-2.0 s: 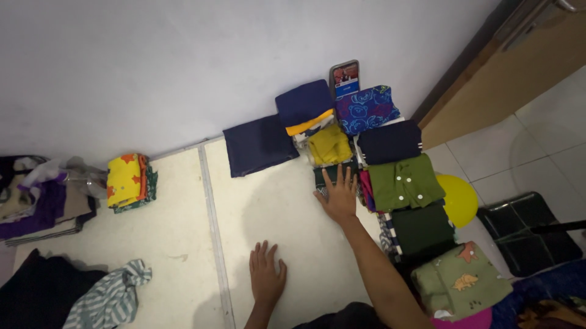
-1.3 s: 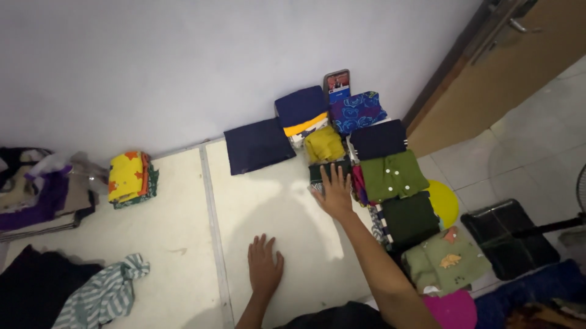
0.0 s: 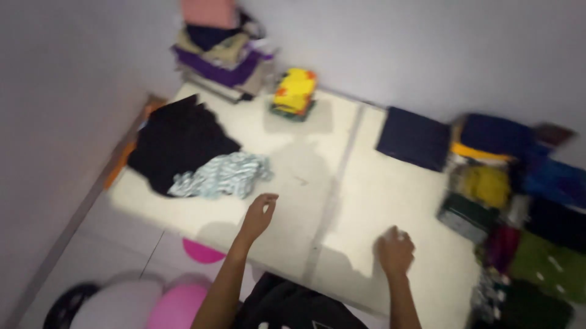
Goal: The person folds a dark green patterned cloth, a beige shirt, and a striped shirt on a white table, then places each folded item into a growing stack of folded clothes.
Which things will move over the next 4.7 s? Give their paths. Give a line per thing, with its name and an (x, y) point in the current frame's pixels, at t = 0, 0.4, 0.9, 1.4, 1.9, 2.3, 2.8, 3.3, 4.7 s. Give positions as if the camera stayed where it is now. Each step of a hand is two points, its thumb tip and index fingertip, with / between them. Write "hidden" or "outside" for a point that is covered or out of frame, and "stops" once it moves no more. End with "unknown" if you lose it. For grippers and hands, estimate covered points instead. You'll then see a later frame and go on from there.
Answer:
black garment: (179, 142) (179, 142) (198, 139) (171, 119) (277, 177) (288, 181) (271, 175) (263, 185) (264, 191)
green and white striped shirt: (223, 175) (232, 174) (230, 162) stops
left hand: (274, 202)/(277, 198) (218, 181)/(209, 171) (197, 148)/(188, 146) (133, 115)/(146, 108) (294, 226)/(285, 226) (249, 165)/(252, 144) (183, 166)/(185, 157) (234, 156)/(223, 130) (214, 151)/(216, 146)
right hand: (381, 241)/(395, 229) (385, 237)/(390, 234) (396, 244)/(402, 242) (395, 243)/(402, 231) (395, 243)/(403, 237) (393, 246)/(397, 242) (393, 245)/(403, 234) (392, 246)/(402, 235) (393, 251)/(397, 246)

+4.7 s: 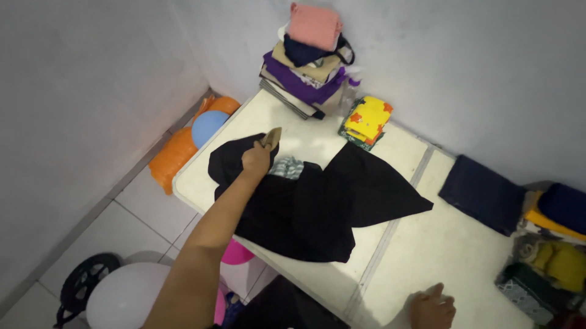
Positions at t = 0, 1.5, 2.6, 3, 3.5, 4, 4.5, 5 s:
beige shirt: (272, 139) (296, 153) (416, 302) (440, 302) (464, 275) (459, 281) (535, 284) (468, 269)
left hand: (264, 153)/(266, 148) (317, 130)/(307, 108) (413, 289)/(422, 287) (410, 291)/(422, 287) (414, 246)/(422, 202) (413, 234)/(406, 219) (449, 212)/(454, 200) (403, 186)/(405, 174)
right hand: (429, 300)/(433, 295) (366, 262)/(390, 243) outside/(420, 286) (468, 325)/(449, 286) (521, 326)/(509, 308) (519, 315)/(535, 304) outside (448, 305)/(433, 300)

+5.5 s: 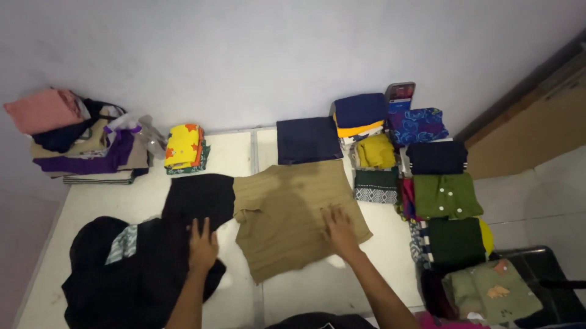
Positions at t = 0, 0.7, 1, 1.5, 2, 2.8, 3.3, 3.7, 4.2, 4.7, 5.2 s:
black garment: (151, 260) (139, 269) stops
beige shirt: (298, 218) (301, 216) (304, 224) (297, 223) (286, 209) (292, 227) (294, 213) (293, 212) (289, 214) (287, 209) (286, 207)
left hand: (215, 234)/(207, 218) (286, 278)/(281, 249) (260, 275)/(267, 258) (238, 271)/(247, 262) (207, 184)/(209, 176) (237, 279)/(242, 267) (243, 228)/(241, 234) (237, 227)/(234, 230) (240, 226)/(231, 226) (288, 235)/(291, 217) (266, 226)/(256, 213)
right hand: (322, 231)/(323, 207) (327, 242)/(335, 218) (347, 269)/(342, 242) (364, 247)/(356, 243) (370, 166)/(366, 158) (360, 265)/(357, 258) (353, 228)/(355, 226) (350, 225)/(353, 222) (352, 235)/(354, 235) (288, 238)/(286, 222) (323, 227)/(326, 212)

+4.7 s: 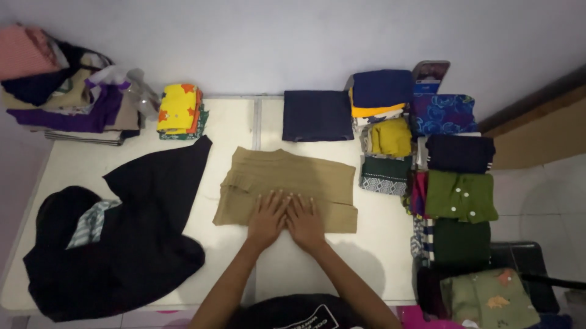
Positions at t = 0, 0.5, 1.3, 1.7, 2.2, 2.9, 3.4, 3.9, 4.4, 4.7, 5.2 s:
beige shirt: (287, 189) (287, 186) (292, 187) (292, 187) (292, 187) (289, 191) (286, 192) (284, 205) (283, 208) (285, 211) (281, 215)
left hand: (286, 216)/(291, 198) (263, 203)/(254, 189) (257, 176)/(248, 158) (257, 177)/(249, 159) (256, 177)/(248, 158) (242, 160)/(243, 143) (238, 162)/(238, 154) (226, 181)/(230, 179) (229, 192)/(230, 190) (228, 207)/(231, 203) (219, 214)/(222, 207)
right hand: (286, 220)/(285, 203) (325, 211)/(328, 195) (418, 94)/(432, 73) (419, 93)/(427, 73) (423, 93)/(429, 74) (335, 163)/(328, 146) (334, 162)/(334, 159) (343, 187)/(342, 182) (342, 202)/(336, 196) (346, 213)/(341, 207) (346, 223)/(340, 215)

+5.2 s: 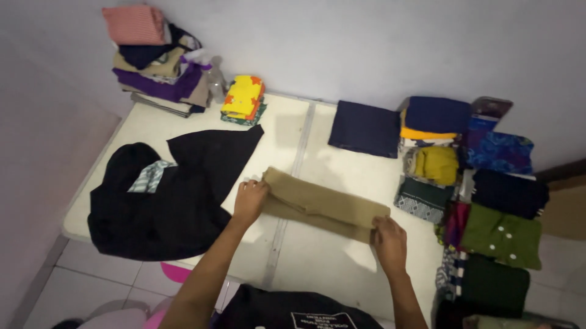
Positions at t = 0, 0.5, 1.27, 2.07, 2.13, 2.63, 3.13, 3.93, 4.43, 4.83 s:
left hand: (262, 194)/(266, 189) (267, 197)/(268, 189) (243, 165)/(245, 157) (220, 51)/(237, 43) (236, 94)/(245, 89) (233, 132)/(249, 120) (239, 126)/(259, 118) (273, 153)/(276, 146) (282, 144)/(287, 139) (327, 9)/outside
right hand: (380, 232)/(376, 222) (371, 228)/(368, 221) (398, 203)/(390, 195) (278, 140)/(285, 130) (271, 144)/(279, 136) (375, 177)/(361, 177) (357, 20)/(358, 6) (389, 160)/(385, 153) (516, 158)/(514, 141) outside

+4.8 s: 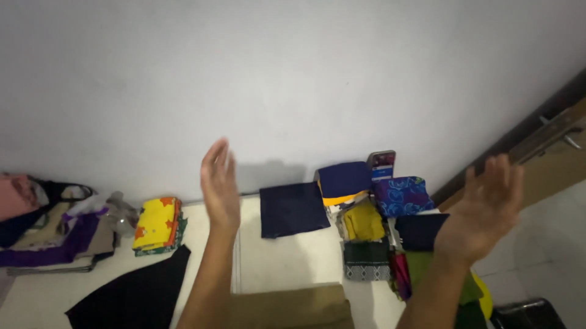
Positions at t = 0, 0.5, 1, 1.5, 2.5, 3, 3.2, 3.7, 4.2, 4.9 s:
beige shirt: (286, 311) (286, 311) (286, 311) (286, 311) (286, 311) (281, 304) (283, 304) (288, 304) (287, 304) (306, 309)
left hand: (208, 172)/(218, 146) (234, 138)/(247, 112) (285, 86)/(302, 79) (299, 174)/(310, 163) (226, 217)/(250, 199) (277, 308)/(274, 287) (272, 310)/(263, 286) (238, 307)/(234, 293) (232, 312)/(213, 308) (254, 325)/(236, 324)
right hand: (510, 219)/(511, 171) (506, 189)/(505, 144) (394, 90)/(396, 66) (320, 141)/(316, 126) (373, 213)/(359, 198) (273, 307)/(271, 287) (284, 311)/(283, 289) (336, 299)/(342, 281) (346, 303)/(352, 303) (363, 303)/(372, 289)

